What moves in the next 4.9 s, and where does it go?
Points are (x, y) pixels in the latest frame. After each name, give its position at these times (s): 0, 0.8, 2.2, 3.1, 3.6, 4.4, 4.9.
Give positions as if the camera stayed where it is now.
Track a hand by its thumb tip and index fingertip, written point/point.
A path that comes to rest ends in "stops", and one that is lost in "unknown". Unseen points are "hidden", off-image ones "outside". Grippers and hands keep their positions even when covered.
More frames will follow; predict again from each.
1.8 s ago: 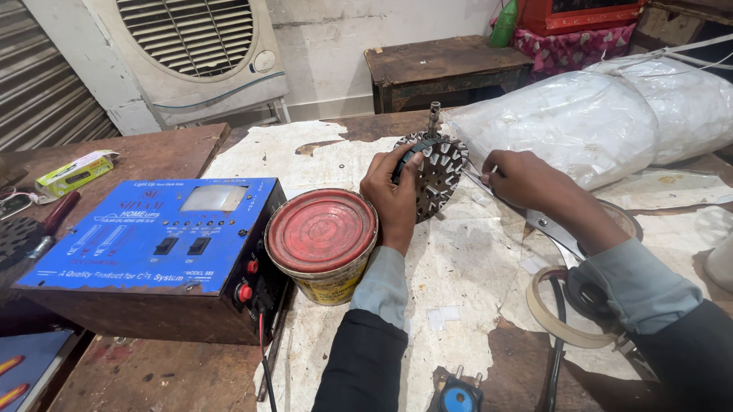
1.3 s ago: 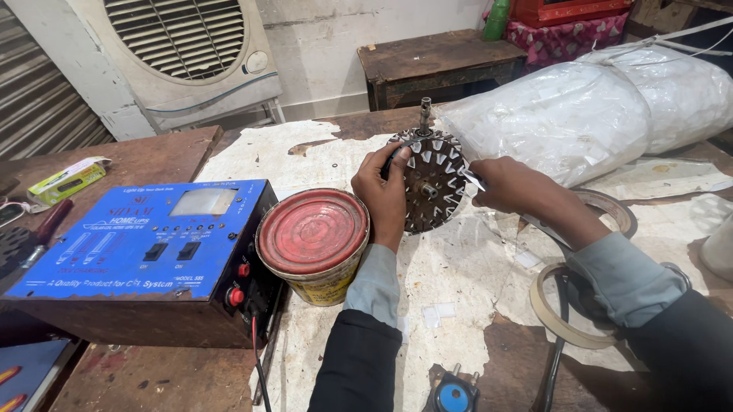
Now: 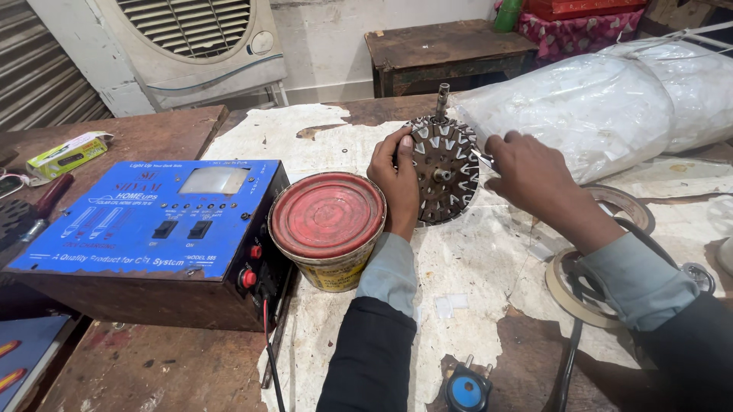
large black-handled scissors: (538, 208) (579, 219) stops
small white insulation paper piece: (457, 302) (457, 301) (446, 150) (445, 148) (445, 154) (438, 149) (440, 150)
left hand: (407, 137)/(409, 131) (410, 141)/(420, 125) (432, 153)/(434, 149) (444, 152)/(444, 139) (439, 159)/(443, 152) (437, 153)/(435, 145) (438, 155)/(438, 147)
right hand: (488, 183)/(495, 156) (466, 304)/(445, 275) (457, 147)/(456, 138) (454, 153)/(449, 138) (461, 156)/(452, 154) (460, 171)/(444, 141) (454, 175)/(440, 145)

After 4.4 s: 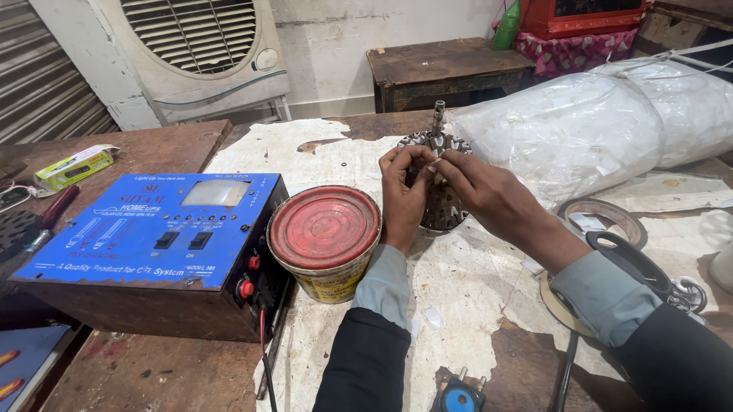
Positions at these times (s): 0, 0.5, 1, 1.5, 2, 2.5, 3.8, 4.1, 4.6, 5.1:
small white insulation paper piece: (435, 164) (437, 165) (447, 160) (434, 144) (430, 147) hidden hidden (431, 158) (429, 157) (425, 155)
left hand: (435, 167)/(433, 160) (435, 169)/(436, 161) (425, 171)/(431, 154) (421, 173)/(423, 151) (424, 169)/(423, 149) (423, 172)/(424, 149) (421, 167)/(422, 144) (424, 158)/(420, 148) (424, 154)/(416, 157) (428, 159)/(407, 163)
right hand: (457, 184)/(440, 156) (451, 189)/(437, 160) (454, 168)/(453, 155) (440, 147)/(437, 135) (434, 150)/(435, 139) (434, 155)/(428, 144) (430, 161)/(441, 149) (438, 150)/(430, 138) (431, 157)/(422, 146) (431, 157)/(420, 146)

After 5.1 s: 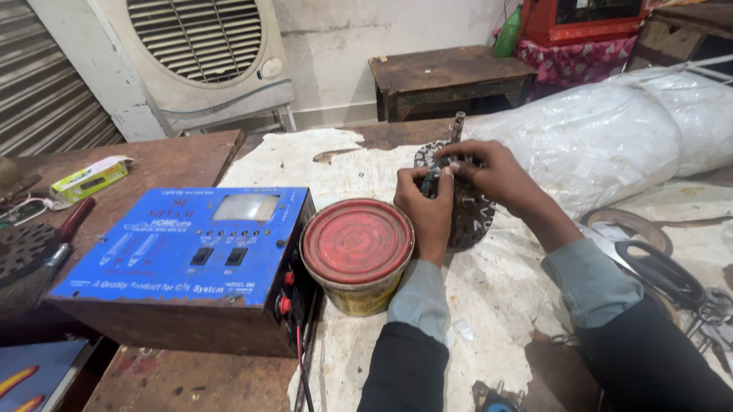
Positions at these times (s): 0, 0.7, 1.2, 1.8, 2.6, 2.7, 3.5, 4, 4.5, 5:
left hand: (448, 170)/(425, 173) (441, 165)/(431, 173) (409, 169)/(431, 170) (428, 174)/(437, 185) (431, 174)/(438, 185) (430, 175)/(438, 185) (432, 171)/(439, 178) (431, 174)/(438, 179) (433, 172)/(437, 178) (422, 165)/(445, 159)
right hand: (450, 167)/(438, 156) (450, 166)/(439, 156) (450, 167)/(437, 156) (454, 169)/(435, 164) (458, 173)/(435, 163) (456, 171)/(433, 163) (454, 167)/(438, 164) (451, 165)/(437, 164) (455, 166)/(437, 164) (458, 162)/(455, 148)

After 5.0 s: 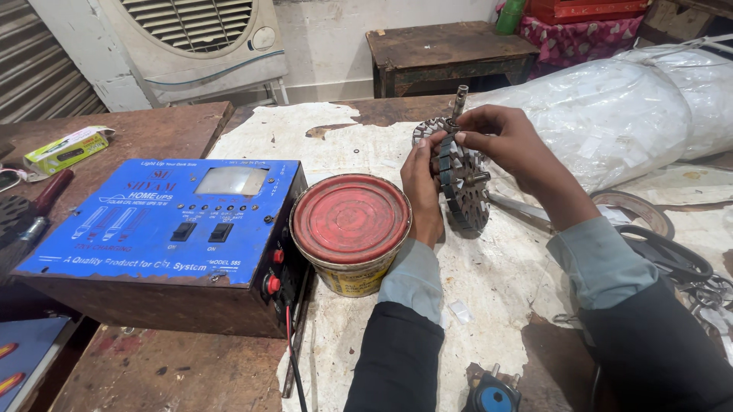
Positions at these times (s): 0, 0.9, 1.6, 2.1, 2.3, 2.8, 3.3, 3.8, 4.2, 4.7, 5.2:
round slotted metal fan stator with shaft: (464, 183) (462, 189) (462, 189) (461, 190) (462, 191) (463, 193) (473, 191) stops
left hand: (421, 141)/(444, 135) (439, 147)/(442, 143) (437, 146)/(443, 142) (437, 148)/(443, 146) (438, 148)/(443, 145) (436, 147)/(440, 145) (448, 151)/(452, 146) (447, 151)/(450, 147) (450, 155)/(450, 147) stops
right hand: (459, 138)/(456, 124) (454, 146)/(462, 146) (455, 142)/(462, 140) (457, 147)/(462, 144) (456, 150)/(459, 145) (457, 149)/(454, 139) (470, 146)/(466, 139) (468, 152)/(463, 141) stops

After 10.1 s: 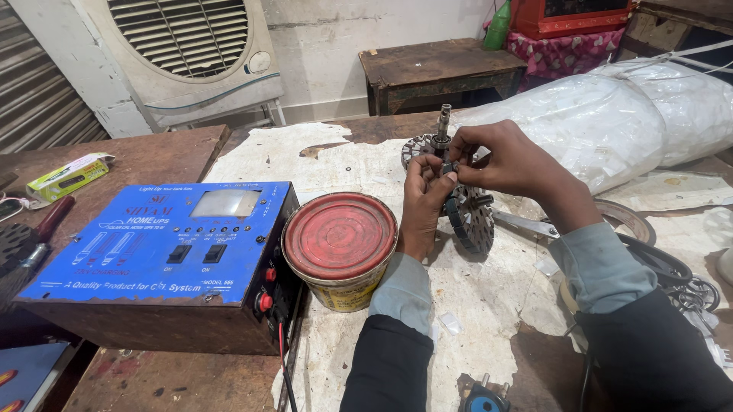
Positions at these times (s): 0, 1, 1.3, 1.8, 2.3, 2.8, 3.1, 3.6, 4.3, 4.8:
left hand: (452, 176)/(441, 162) (452, 175)/(443, 163) (452, 176)/(443, 162) (456, 173)/(443, 169) (453, 174)/(443, 162) (450, 174)/(441, 162) (450, 174)/(441, 163) (449, 174)/(443, 161) (462, 181)/(442, 145) (460, 174)/(455, 153)

